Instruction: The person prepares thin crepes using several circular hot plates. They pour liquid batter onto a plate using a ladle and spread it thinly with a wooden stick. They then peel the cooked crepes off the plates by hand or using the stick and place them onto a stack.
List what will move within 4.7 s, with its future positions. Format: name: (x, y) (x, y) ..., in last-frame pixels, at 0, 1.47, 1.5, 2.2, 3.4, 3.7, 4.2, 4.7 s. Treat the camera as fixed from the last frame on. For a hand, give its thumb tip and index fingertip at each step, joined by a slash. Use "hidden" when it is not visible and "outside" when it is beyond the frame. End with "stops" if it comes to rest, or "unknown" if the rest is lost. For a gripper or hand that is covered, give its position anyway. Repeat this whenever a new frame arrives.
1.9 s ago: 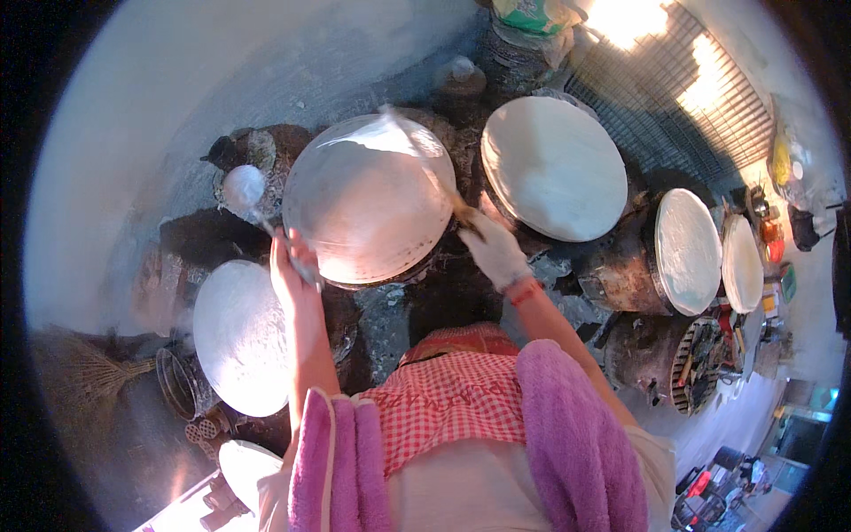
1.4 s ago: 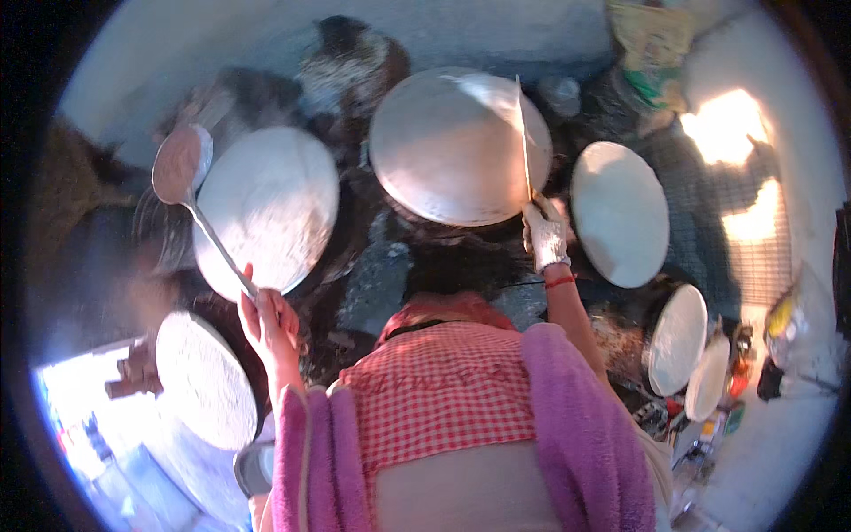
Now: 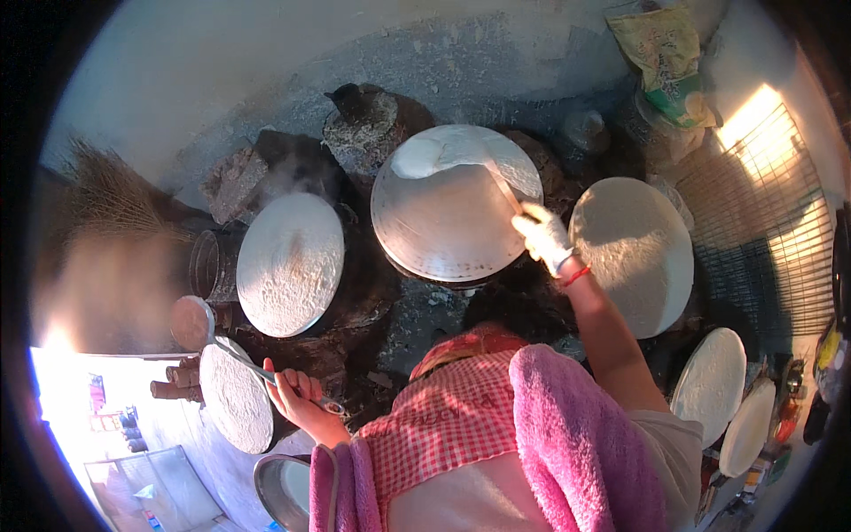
metal ladle: (237, 355) (328, 254) (331, 257) (415, 299) (285, 344) (304, 335) (273, 341) (259, 346)
wooden spreading stick: (505, 189) (462, 218) (486, 210) (532, 276) (498, 271) (518, 202) (481, 233) (518, 213)
left hand: (278, 374)/(269, 358) (336, 309)/(322, 285) (339, 309)/(325, 285) (400, 346)/(397, 315) (302, 373)/(310, 355) (318, 370)/(329, 353) (295, 370)/(296, 353) (290, 380)/(286, 363)
right hand: (508, 218)/(506, 209) (540, 247)/(531, 231) (538, 240)/(530, 225) (523, 352)/(528, 341) (533, 324)/(538, 329) (529, 240)/(525, 255) (483, 266)/(483, 255) (513, 257)/(515, 249)

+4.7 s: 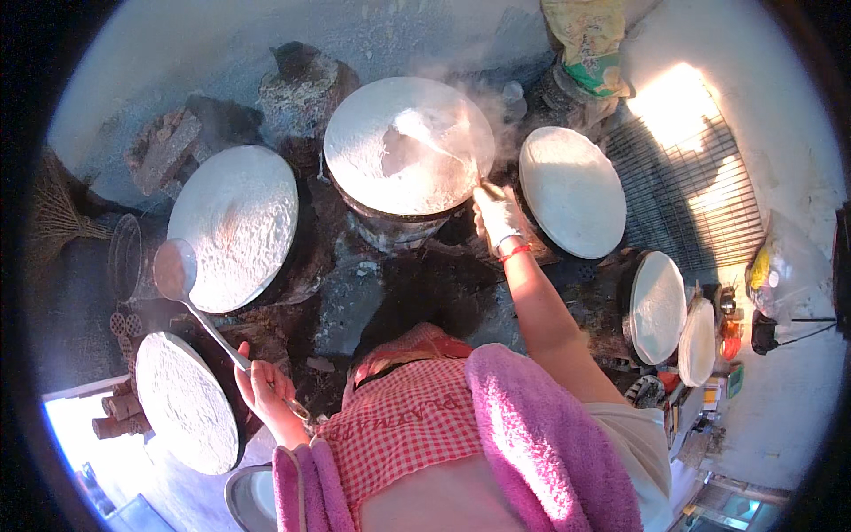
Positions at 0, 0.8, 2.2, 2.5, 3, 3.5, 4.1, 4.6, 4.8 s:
metal ladle: (210, 327) (328, 242) (293, 463) (301, 525) outside outside stops
wooden spreading stick: (473, 153) (481, 177) (403, 236) (298, 279) (195, 263) (181, 288) (185, 283) (157, 310) (152, 325)
thin round crepe: (186, 402) (186, 402) (186, 402) (186, 402) (186, 402) (192, 404) (183, 402) (177, 424) (176, 434)
left hand: (254, 362)/(244, 344) (355, 300)/(350, 278) (357, 496)/(337, 469) outside/(314, 520) outside outside outside stops
right hand: (473, 192)/(471, 187) (515, 237)/(507, 229) (471, 258)/(460, 243) (364, 330)/(366, 327) (219, 305)/(216, 293) (202, 319)/(203, 299) (199, 316)/(203, 308) (187, 341)/(194, 334) (190, 355)/(191, 343)

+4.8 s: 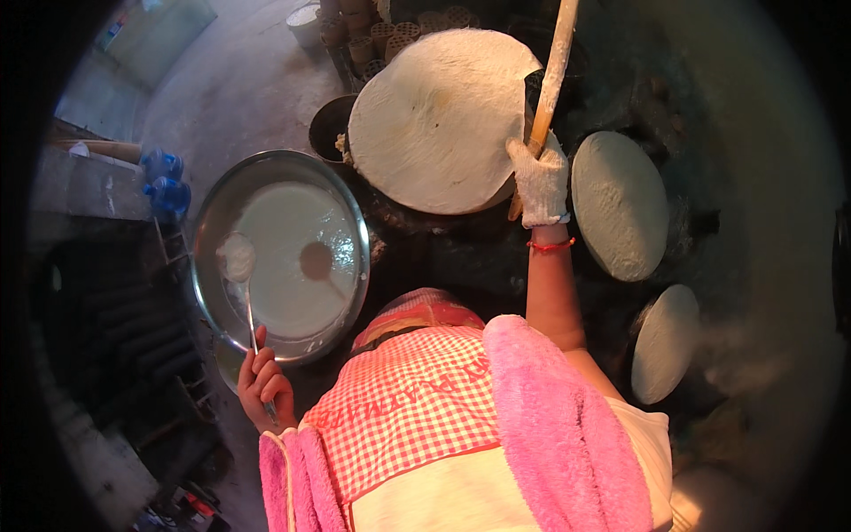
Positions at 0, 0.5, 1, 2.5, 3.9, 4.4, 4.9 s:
metal ladle: (250, 309) (253, 276) (426, 418) outside outside (328, 458) (208, 302)
wooden spreading stick: (549, 96) (618, 335) outside outside outside (484, 482) (270, 308)
thin round crepe: (440, 122) (477, 333) outside outside outside hidden hidden
left hand: (246, 352)/(262, 327) (245, 315)/(262, 301) (381, 408)/(403, 421) outside outside (319, 451)/(335, 468) (214, 343)/(221, 332)
right hand: (512, 143)/(521, 145) (570, 350)/(580, 341) outside outside outside (451, 509)/(471, 506) (294, 370)/(306, 344)

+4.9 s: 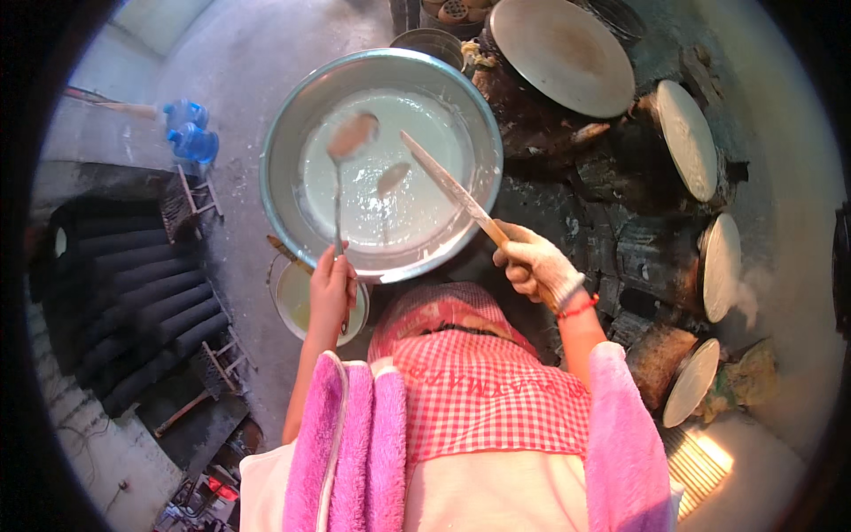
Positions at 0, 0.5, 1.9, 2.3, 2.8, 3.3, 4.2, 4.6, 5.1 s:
metal ladle: (338, 199) (380, 198) outside (617, 44) (453, 8) (321, 203) (388, 174) (384, 174) (375, 159)
wooden spreading stick: (459, 194) (444, 198) (658, 91) (640, 87) (607, 44) (624, 57) (571, 27) (560, 33) (560, 36)
left hand: (343, 253)/(347, 241) (382, 220)/(379, 229) (556, 27)/(556, 31) (616, 54)/(616, 63) (480, 51)/(454, 41) (349, 216)/(348, 210) (408, 184)/(408, 175) (402, 187)/(403, 177) (393, 173)/(395, 163)
right hand: (501, 258)/(493, 237) (479, 233)/(471, 212) (657, 173)/(647, 155) (649, 150)/(638, 143) (622, 96)/(613, 93) (623, 90)/(616, 87) (607, 65)/(592, 63) (602, 66)/(586, 57) (620, 60)/(607, 49)

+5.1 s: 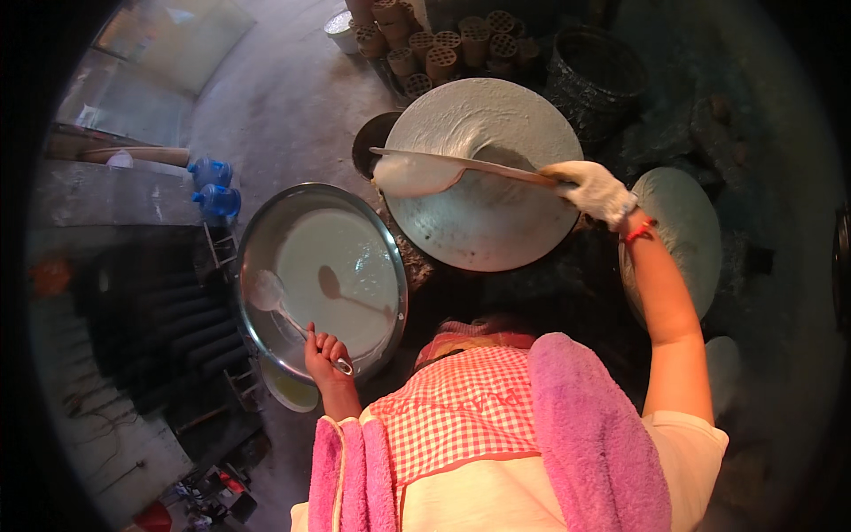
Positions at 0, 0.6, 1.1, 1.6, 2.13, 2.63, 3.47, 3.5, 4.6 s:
metal ladle: (293, 322) (368, 236) (442, 279) (268, 331) (283, 328) (332, 316) (364, 264) (371, 264) (287, 252)
wooden spreading stick: (472, 165) (516, 165) (554, 259) (432, 246) (510, 248) (545, 202) (571, 198) (563, 198) (436, 244)
left hand: (306, 332)/(310, 322) (374, 305)/(356, 276) (419, 346)/(414, 312) (282, 357)/(292, 342) (291, 357)/(304, 341) (332, 350)/(353, 327) (363, 314)/(373, 292) (368, 308)/(380, 287) (271, 293)/(297, 271)
right hand: (559, 184)/(544, 166) (571, 199)/(560, 177) (544, 330)/(550, 314) (442, 311)/(441, 319) (537, 293)/(547, 297) (572, 258)/(568, 247) (565, 262)/(566, 246) (556, 263)/(556, 247) (474, 292)/(476, 273)

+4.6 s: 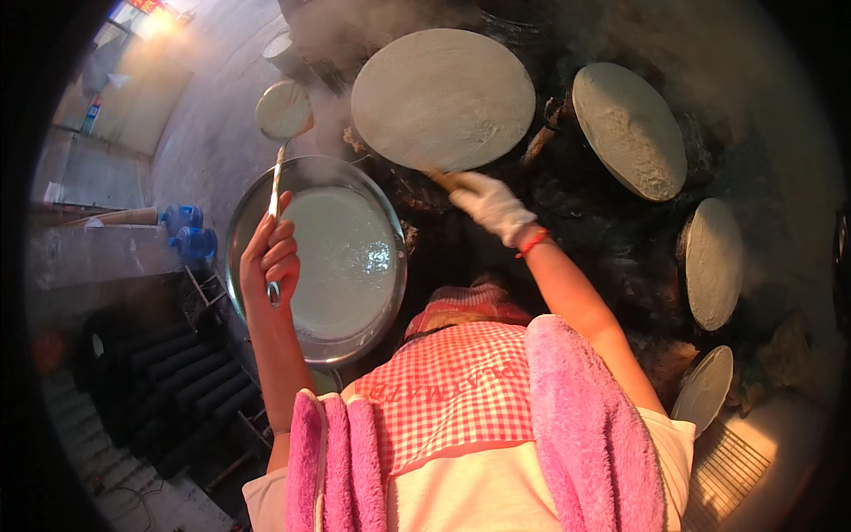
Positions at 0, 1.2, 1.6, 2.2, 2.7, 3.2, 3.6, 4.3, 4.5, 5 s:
metal ladle: (277, 180) (678, 443) (664, 527) (638, 515) (674, 467) (714, 435) (709, 435) (698, 472) stops
wooden spreading stick: (415, 161) (633, 469) outside (591, 526) (600, 527) (595, 531) (613, 522) (608, 531) (626, 511) (607, 521)
left hand: (264, 226)/(288, 199) (654, 456)/(656, 438) (658, 519)/(650, 513) (641, 509)/(630, 519) (668, 461)/(660, 461) (694, 434)/(691, 434) (691, 438)/(691, 436) (668, 482)/(671, 473) (670, 484)/(674, 477) (675, 480)/(678, 471)
right hand: (463, 194)/(459, 181) (580, 487)/(589, 482) outside (576, 514)/(574, 515) (587, 519)/(583, 520) (588, 522)/(584, 521) (598, 521)/(594, 518) outside/(586, 526) (598, 524)/(597, 516) (584, 531)/(594, 527)

